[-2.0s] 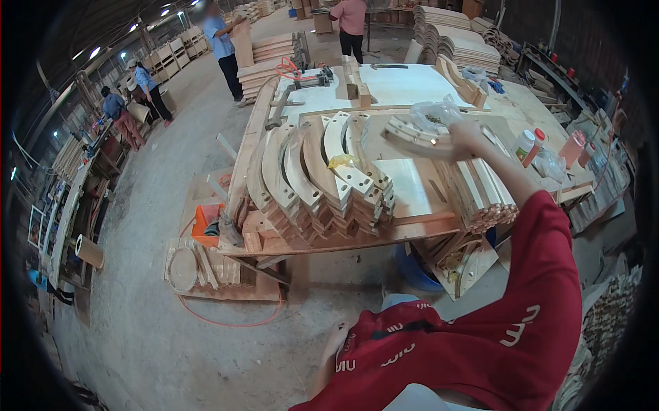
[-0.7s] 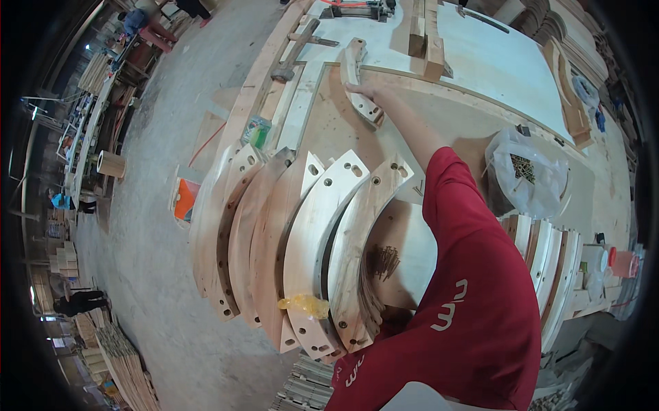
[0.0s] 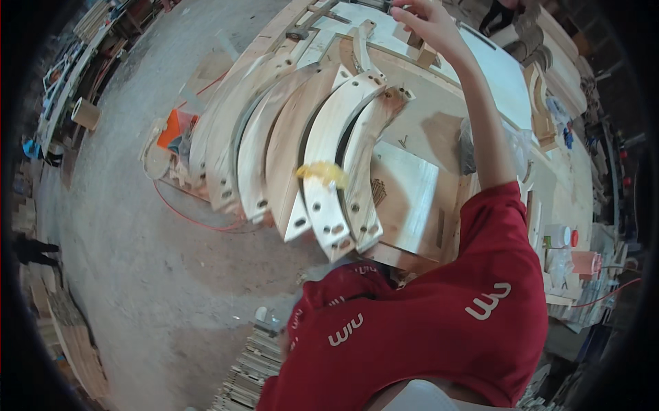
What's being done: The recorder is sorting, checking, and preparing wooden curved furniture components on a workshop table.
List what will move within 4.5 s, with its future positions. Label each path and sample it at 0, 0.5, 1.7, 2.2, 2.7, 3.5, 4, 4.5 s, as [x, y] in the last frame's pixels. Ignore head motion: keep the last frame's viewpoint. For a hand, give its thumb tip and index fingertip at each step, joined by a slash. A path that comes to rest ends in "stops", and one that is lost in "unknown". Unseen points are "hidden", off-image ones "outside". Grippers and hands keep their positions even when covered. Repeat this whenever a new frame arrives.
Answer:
small yellow glue bag: [323, 173] [329, 168] [525, 319] [534, 279] [528, 262] [542, 280] [540, 282] [529, 278]
pale straight wooden slat: hidden hidden [527, 242] [527, 242] [527, 242] [519, 252] [519, 259] [515, 268]
left hand: [284, 321]/[287, 322] [266, 298]/[266, 295] [408, 297]/[406, 289] [501, 260]/[508, 221] [509, 261]/[515, 235] [513, 261]/[508, 233] [467, 315]/[476, 296] [484, 323]/[497, 302]
right hand: [399, 10]/[396, 12] [333, 174]/[344, 152] [531, 313]/[527, 303] [520, 275]/[523, 275] [510, 268]/[526, 259] [529, 273]/[530, 265] [528, 271]/[526, 267] [516, 270]/[514, 265]

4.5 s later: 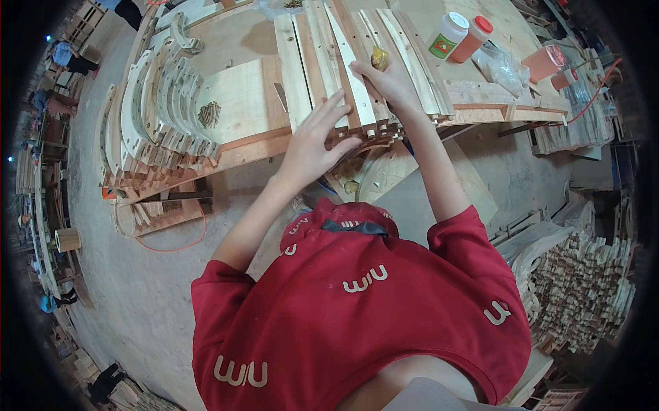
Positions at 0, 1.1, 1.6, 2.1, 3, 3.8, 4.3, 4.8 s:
small yellow glue bag: [379, 59] [402, 76] [408, 100] [413, 125] [380, 151] [370, 126] [362, 110] [359, 118]
left hand: [355, 141]/[348, 107] [372, 128]/[368, 111] [364, 173]/[364, 168] [403, 141]/[396, 128] [383, 163]/[373, 169] [372, 139]/[382, 149] [316, 190]/[316, 190] [290, 234]/[293, 234]
right hand: [355, 65]/[359, 65] [399, 63]/[392, 78] [411, 75]/[403, 101] [430, 102]/[393, 117] [380, 152]/[390, 154] [365, 128]/[357, 127] [359, 108]/[374, 106] [354, 115]/[370, 115]

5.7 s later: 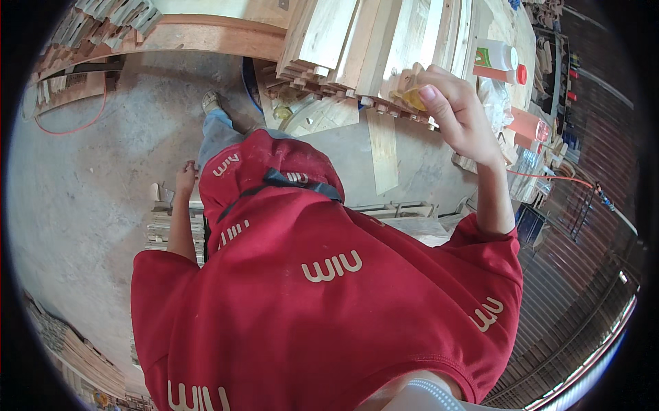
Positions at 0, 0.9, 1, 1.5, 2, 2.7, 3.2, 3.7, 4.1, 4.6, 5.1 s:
small yellow glue bag: [415, 99] [431, 58] [432, 54] [443, 31] outside outside outside outside outside outside outside
right hand: [420, 87]/[427, 103] [439, 45]/[436, 69] [440, 40]/[436, 65] [451, 18]/[445, 43] outside outside outside outside outside outside outside

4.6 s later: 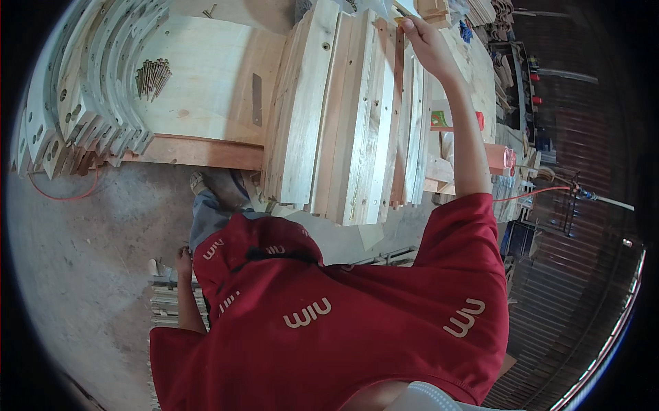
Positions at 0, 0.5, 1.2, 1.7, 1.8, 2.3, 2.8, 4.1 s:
small yellow glue bag: [402, 22] [394, 20] [394, 19] [404, 19] [405, 20] [412, 52] [411, 103] [364, 216]
right hand: [404, 22]/[401, 26] [396, 18]/[396, 23] [398, 16]/[399, 29] [409, 13]/[409, 28] [411, 14]/[410, 30] [420, 47]/[414, 63] [418, 97]/[416, 114] [368, 219]/[378, 221]

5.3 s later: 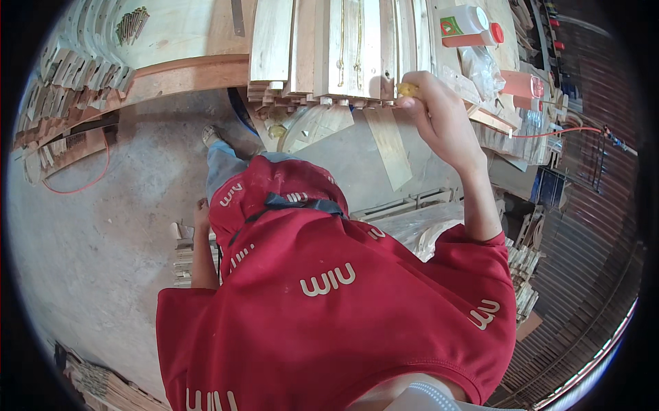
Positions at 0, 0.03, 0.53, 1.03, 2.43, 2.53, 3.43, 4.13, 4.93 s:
small yellow glue bag: [408, 90] [408, 90] [393, 91] [391, 91] outside outside outside outside hidden
right hand: [398, 103]/[407, 90] [399, 99]/[407, 87] [396, 93]/[401, 88] [391, 88]/[400, 92] outside outside outside outside outside

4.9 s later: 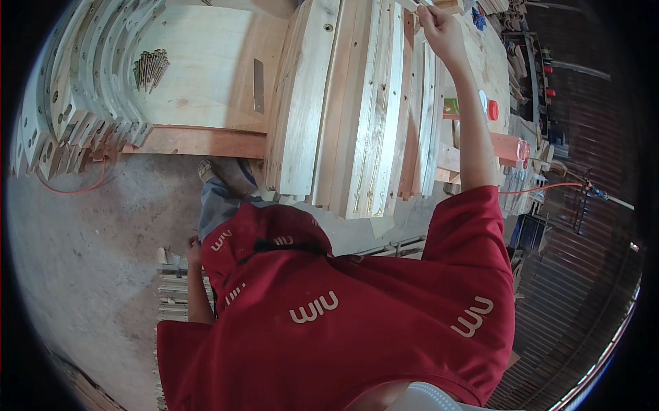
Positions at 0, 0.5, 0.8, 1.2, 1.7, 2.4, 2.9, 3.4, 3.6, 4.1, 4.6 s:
small yellow glue bag: hidden hidden hidden hidden hidden [401, 196] [394, 204] [394, 208] [387, 210] [313, 190] hidden
left hand: [196, 239]/[196, 235] [197, 238]/[197, 234] [197, 239]/[197, 235] [199, 240]/[199, 236] [200, 241]/[201, 238] [202, 243]/[203, 242] [204, 246]/[204, 244] [203, 246]/[204, 244] [204, 245]/[205, 243] [203, 253]/[203, 249] [201, 273]/[202, 270]
right hand: [423, 7]/[425, 22] [428, 25]/[429, 38] [434, 46]/[432, 60] [431, 95]/[428, 108] [419, 148]/[415, 159] [413, 195]/[408, 203] [406, 202]/[400, 211] [408, 206]/[402, 218] [398, 210]/[394, 219] [316, 189]/[319, 187] [300, 176]/[304, 162]

